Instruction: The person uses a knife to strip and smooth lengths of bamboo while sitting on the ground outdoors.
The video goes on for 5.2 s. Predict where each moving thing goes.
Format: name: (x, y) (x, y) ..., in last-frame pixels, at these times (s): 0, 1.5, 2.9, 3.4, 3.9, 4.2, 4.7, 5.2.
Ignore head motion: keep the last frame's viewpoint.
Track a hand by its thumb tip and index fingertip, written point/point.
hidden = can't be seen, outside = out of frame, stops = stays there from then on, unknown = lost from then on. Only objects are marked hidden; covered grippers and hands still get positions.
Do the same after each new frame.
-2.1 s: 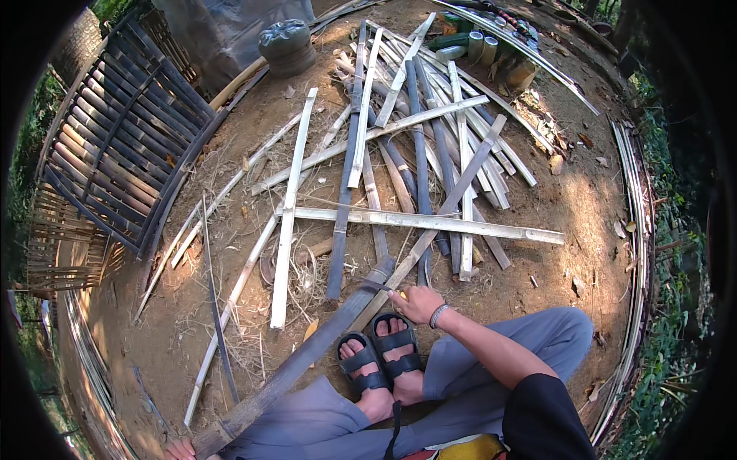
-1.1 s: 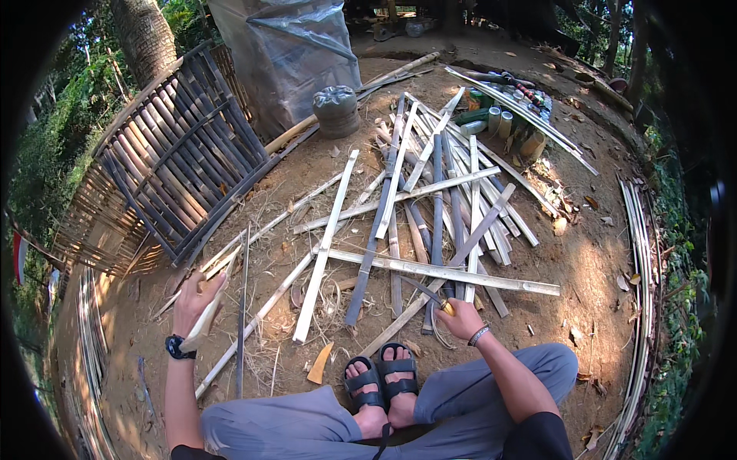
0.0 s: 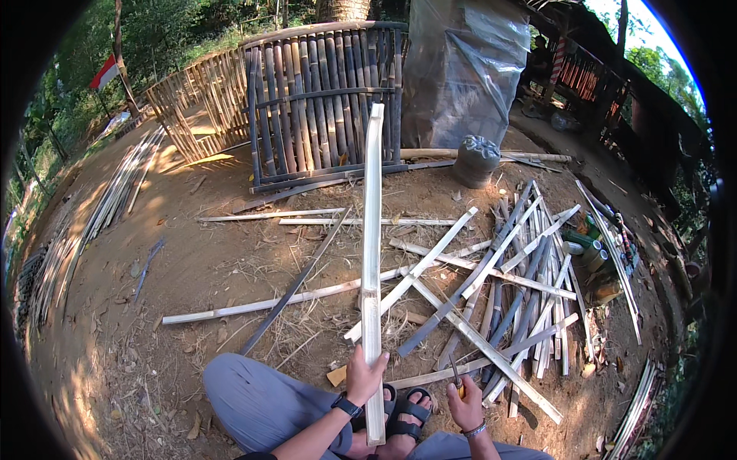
knife with yellow handle: (457, 378) (432, 365) (391, 399) (394, 394) (393, 395) (396, 394) (395, 399) (407, 392)
bamboo strip with dark back: (372, 264) (432, 355) (434, 361) (430, 362) (432, 365) (435, 365) stops
left hand: (384, 355)/(374, 355) (346, 435)/(342, 396) outside outside outside outside outside outside
right hand: (447, 385)/(453, 388) (403, 364)/(400, 376) (409, 407)/(424, 414) (411, 405)/(420, 415) (406, 406)/(419, 415) (411, 403)/(420, 413) (413, 409)/(425, 419) (424, 399)/(432, 411)

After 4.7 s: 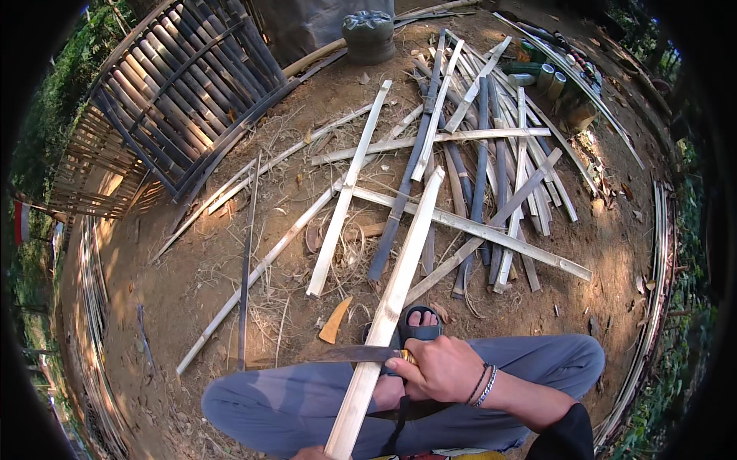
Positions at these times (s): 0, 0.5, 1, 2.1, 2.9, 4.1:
knife with yellow handle: (371, 354) (379, 341) (378, 346) (373, 329) (380, 347) (399, 313)
right hand: (393, 362)/(421, 359) (400, 346)/(425, 347) (396, 354)/(427, 351) (391, 340)/(412, 342) (391, 366)/(417, 364) (408, 338)/(420, 339)

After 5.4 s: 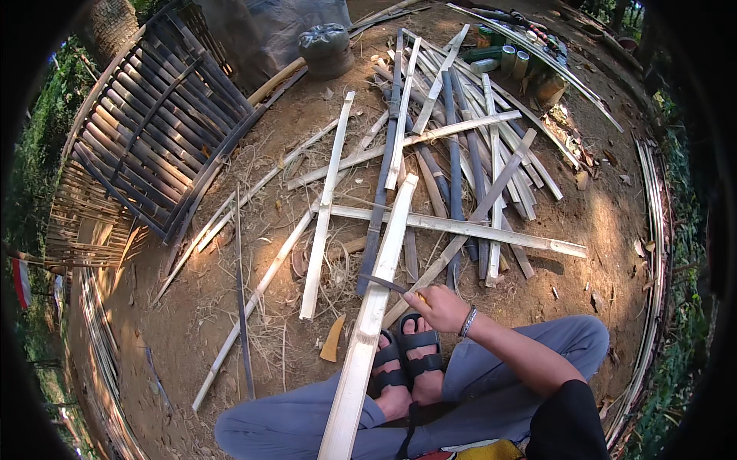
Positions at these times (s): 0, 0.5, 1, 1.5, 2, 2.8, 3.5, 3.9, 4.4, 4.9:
knife with yellow handle: (396, 289) (392, 301) (390, 306) (389, 293) (406, 247) (371, 314) (355, 296) (364, 287) (378, 266) (413, 227)
bamboo strip with dark back: (370, 322) (372, 326) (373, 329) (369, 324) (373, 319) (331, 341) (321, 336) (319, 332) (319, 321) (322, 306)
right hand: (409, 298)/(426, 312) (407, 305)/(435, 314) (402, 314)/(432, 323) (403, 292)/(431, 303) (413, 266)/(436, 277) (386, 314)/(407, 322) (374, 293)/(402, 307) (383, 286)/(407, 302) (389, 267)/(410, 277) (411, 237)/(427, 257)

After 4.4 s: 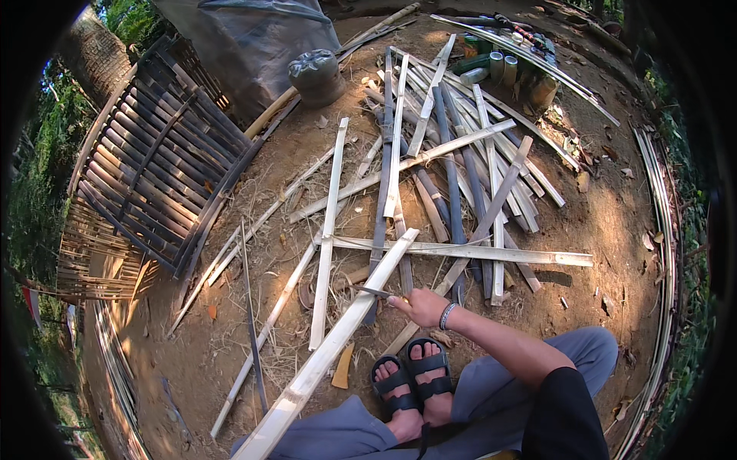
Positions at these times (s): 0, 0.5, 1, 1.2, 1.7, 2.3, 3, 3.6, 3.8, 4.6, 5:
knife with yellow handle: (383, 294) (417, 252) (398, 256) (348, 332) (338, 345) (380, 285) (395, 268) (377, 289) (378, 292) (424, 281) (364, 334)
bamboo strip with dark back: (325, 354) (328, 339) (320, 347) (310, 359) (291, 392) (292, 395) (246, 442) (262, 412) (264, 397) (254, 412) (250, 416)
left hand: outside outside outside outside outside outside outside outside outside/(173, 438) outside/(196, 445) outside/(202, 441)
right hand: (394, 295)/(416, 303) (415, 262)/(433, 280) (405, 262)/(421, 277) (359, 339)/(382, 349) (354, 342)/(377, 350) (379, 301)/(399, 315) (396, 278)/(409, 283) (385, 293)/(403, 307) (380, 307)/(394, 309) (431, 315)/(435, 318) (388, 362)/(391, 341)

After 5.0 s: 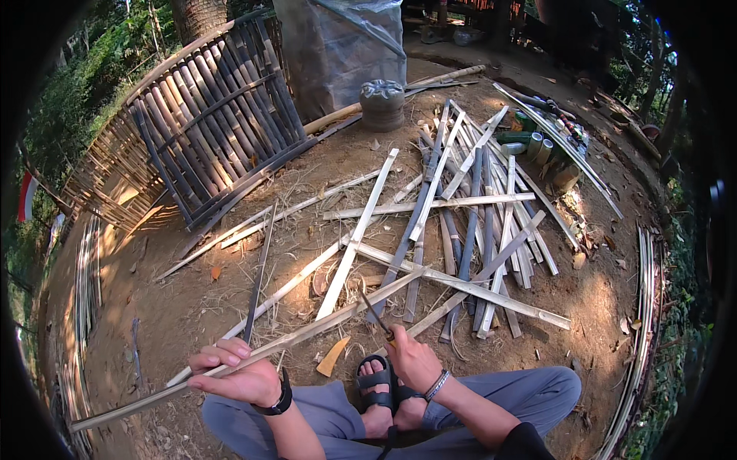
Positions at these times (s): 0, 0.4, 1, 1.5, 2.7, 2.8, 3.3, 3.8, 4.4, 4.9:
knife with yellow handle: (378, 317) (392, 299) (392, 299) (422, 276) (422, 274) (409, 270) (414, 276) (428, 275) (410, 275) (458, 289)
bamboo strip with dark back: (276, 345) (252, 353) (277, 336) (309, 328) (342, 305) (333, 305) (319, 318) (320, 320) (356, 308) (342, 321)
left hand: (187, 384)/(212, 358) (191, 372)/(220, 362) (182, 368)/(214, 361) (183, 375)/(215, 364) (173, 345)/(199, 337) (171, 347)/(197, 340) (179, 362)/(210, 356) (179, 371)/(215, 362) (182, 371)/(214, 361) (144, 365)/(161, 355)
right hand: (391, 346)/(398, 330) (400, 325)/(405, 317) (405, 323)/(407, 313) (421, 304)/(425, 296) (421, 290)/(423, 287) (413, 291)/(415, 286) (418, 290)/(426, 294) (428, 287)/(436, 296) (423, 283)/(425, 293) (458, 300)/(455, 316)

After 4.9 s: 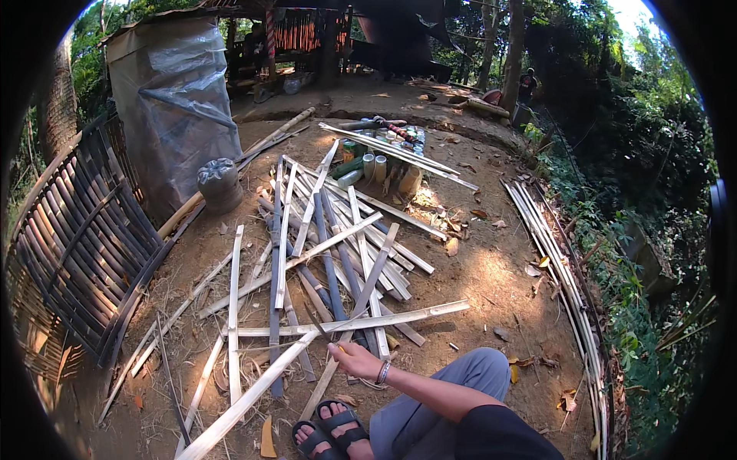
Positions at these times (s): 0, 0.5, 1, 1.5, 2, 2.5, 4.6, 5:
knife with yellow handle: (327, 338) (326, 359) (324, 365) (322, 364) (327, 364) (323, 371) (216, 416) (237, 429)
bamboo strip with dark back: (236, 412) (162, 423) (171, 442) (118, 434) (153, 392) (160, 402) stops
pale bamboo strip: (233, 322) (233, 322) (233, 322) (233, 322) (233, 322) (233, 322) (200, 418) (173, 449)
right hand: (331, 347)/(340, 361) (336, 372)/(341, 386) (334, 375)/(341, 385) (327, 384)/(335, 390) (333, 384)/(343, 389) (332, 390)/(343, 395) (207, 444)/(215, 452) (255, 438)/(271, 430)

